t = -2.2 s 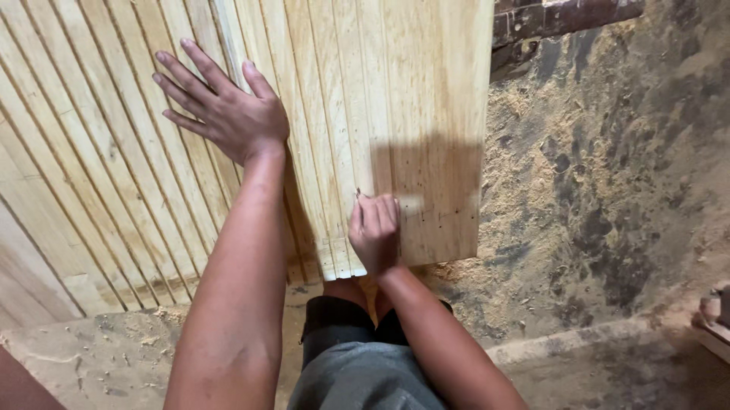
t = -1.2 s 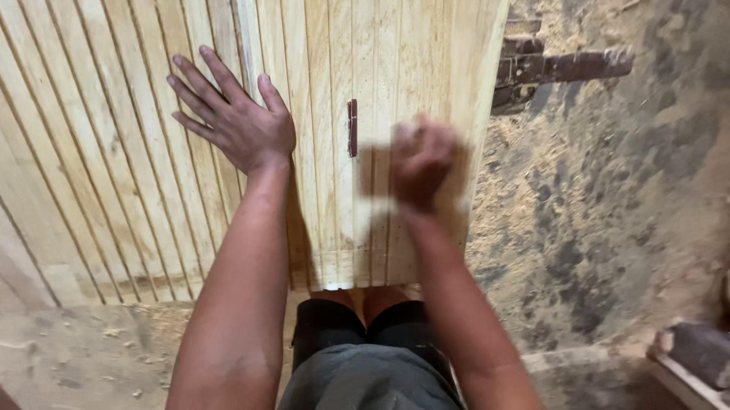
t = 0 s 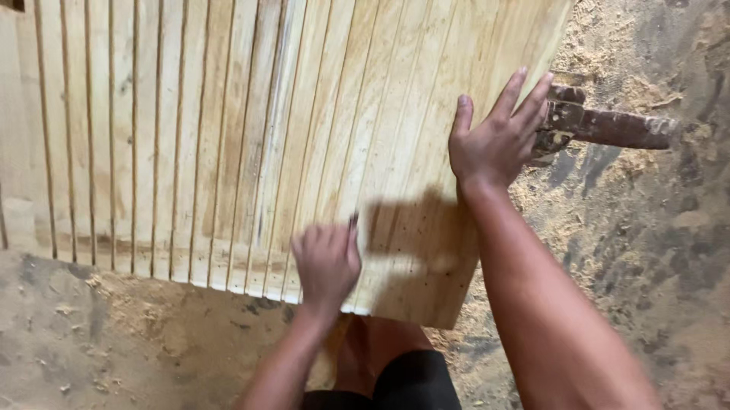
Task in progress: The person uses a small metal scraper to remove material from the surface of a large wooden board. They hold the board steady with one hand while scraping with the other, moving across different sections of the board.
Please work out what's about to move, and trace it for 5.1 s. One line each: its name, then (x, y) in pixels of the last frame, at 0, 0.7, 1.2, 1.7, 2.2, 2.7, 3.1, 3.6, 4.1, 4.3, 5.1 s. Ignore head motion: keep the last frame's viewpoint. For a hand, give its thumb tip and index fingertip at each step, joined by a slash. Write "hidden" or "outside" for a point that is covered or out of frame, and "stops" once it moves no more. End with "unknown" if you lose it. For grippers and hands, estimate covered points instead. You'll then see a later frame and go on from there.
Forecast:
small dark scraper: (354, 221) (370, 159) (378, 116) (381, 112) (368, 162) (377, 138) (399, 28) (364, 178) (370, 243) (383, 190) (389, 191)
left hand: (360, 216)/(352, 226) (368, 169)/(365, 181) (375, 134)/(371, 141) (380, 117)/(375, 125) (374, 160)/(370, 173) (383, 136)/(381, 145) (390, 63)/(388, 72) (359, 194)/(356, 207) (372, 252)/(366, 263) (381, 209)/(377, 219) (390, 191)/(391, 200)

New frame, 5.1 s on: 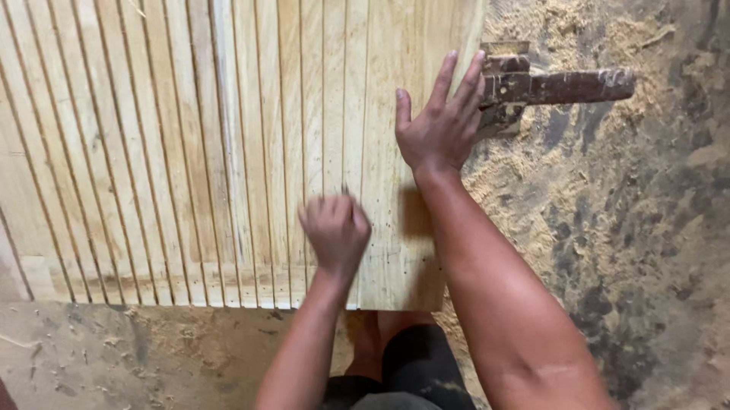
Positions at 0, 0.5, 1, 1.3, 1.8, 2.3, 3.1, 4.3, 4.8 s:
small dark scraper: (346, 192) (346, 132) (352, 70) (350, 94) (348, 132) (346, 167) (304, 288) stops
left hand: (348, 192)/(351, 201) (351, 137)/(353, 146) (356, 81)/(357, 90) (358, 1)/(360, 8) outside (350, 177)/(350, 183) (308, 300)/(304, 311) (304, 293)/(296, 304) (306, 294)/(302, 307)
right hand: (405, 92)/(460, 56) (404, 89)/(460, 51) (403, 90)/(459, 54) (404, 91)/(460, 54) (403, 89)/(459, 50) (405, 91)/(459, 56) (415, 93)/(464, 58) (433, 99)/(470, 56) (438, 94)/(475, 52)

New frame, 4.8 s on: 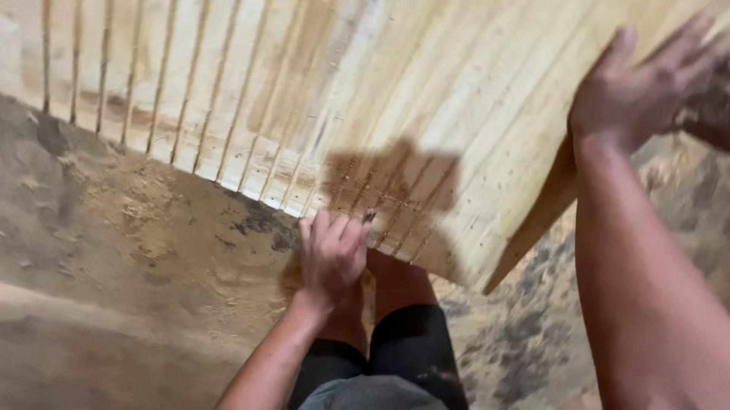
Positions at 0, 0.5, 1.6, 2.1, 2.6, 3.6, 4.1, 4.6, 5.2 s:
small dark scraper: (368, 216) (373, 209) (402, 193) (386, 184) (370, 226) (383, 198) (363, 217) (382, 196) (404, 171)
left hand: (370, 223)/(356, 236) (377, 206)/(368, 212) (388, 196)/(387, 197) (377, 196)/(371, 206) (379, 209)/(369, 217) (378, 203)/(371, 209) (372, 209)/(364, 217) (376, 201)/(370, 210) (396, 175)/(389, 174)
right hand: (627, 61)/(717, 28) (628, 57)/(714, 30) (625, 59)/(715, 33) (623, 53)/(716, 26) (621, 67)/(715, 37) (632, 54)/(715, 28) (629, 32)/(713, 22) (636, 23)/(727, 16) (640, 31)/outside

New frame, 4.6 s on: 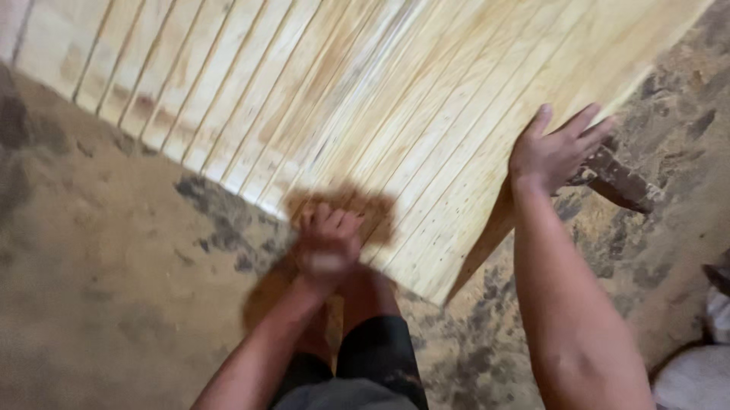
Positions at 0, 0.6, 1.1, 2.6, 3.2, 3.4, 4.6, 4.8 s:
small dark scraper: (362, 218) (381, 199) hidden hidden hidden hidden (416, 157) (411, 163)
left hand: (356, 222)/(350, 231) (374, 202)/(368, 202) (374, 208)/(369, 205) (380, 206)/(374, 214) (432, 123)/(428, 133) (398, 179)/(394, 190) (355, 44)/outside (354, 45)/outside
right hand: (545, 111)/(598, 114) (547, 116)/(601, 112) (406, 210)/(450, 178) (409, 210)/(452, 179) (410, 212)/(452, 182) (412, 211)/(453, 180) (417, 189)/(441, 184) (398, 162)/(424, 160)

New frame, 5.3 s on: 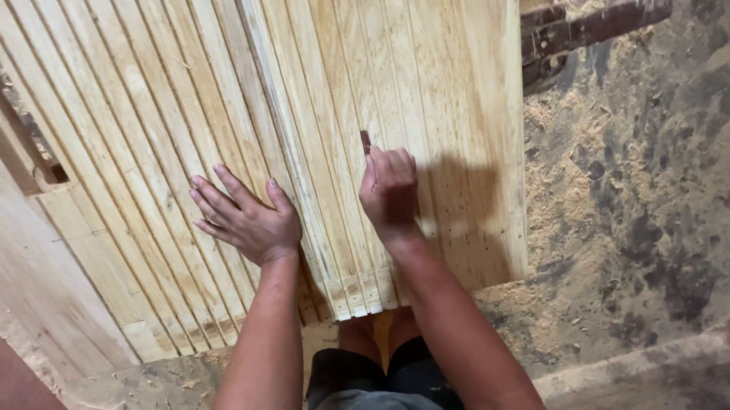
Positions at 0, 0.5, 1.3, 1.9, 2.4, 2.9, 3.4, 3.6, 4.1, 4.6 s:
small dark scraper: (366, 143) (359, 118) (368, 154) (349, 76) (350, 89) (356, 125) (359, 123) (341, 40) (337, 6) (341, 49)
right hand: (375, 166)/(375, 158) (370, 144)/(367, 137) (378, 165)/(376, 158) (361, 101)/(357, 96) (358, 116)/(355, 112) (357, 128)/(355, 118) (361, 123)/(357, 120) (343, 46)/(340, 51) (338, 14)/(336, 18) (341, 45)/(339, 44)

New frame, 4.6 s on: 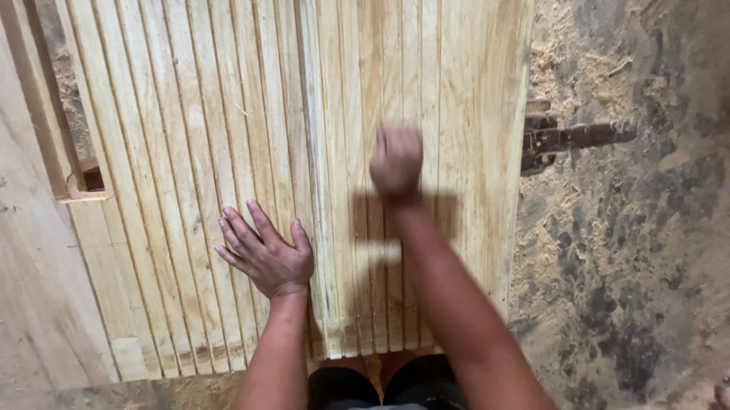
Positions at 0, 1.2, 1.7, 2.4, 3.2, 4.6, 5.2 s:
small dark scraper: (381, 129) (384, 110) (381, 61) (383, 122) (383, 59) (387, 207) (386, 218)
right hand: (382, 126)/(380, 125) (384, 119)/(384, 116) (381, 71)/(381, 78) (384, 117)/(383, 116) (383, 68)/(382, 77) (389, 202)/(388, 200) (389, 213)/(388, 215)

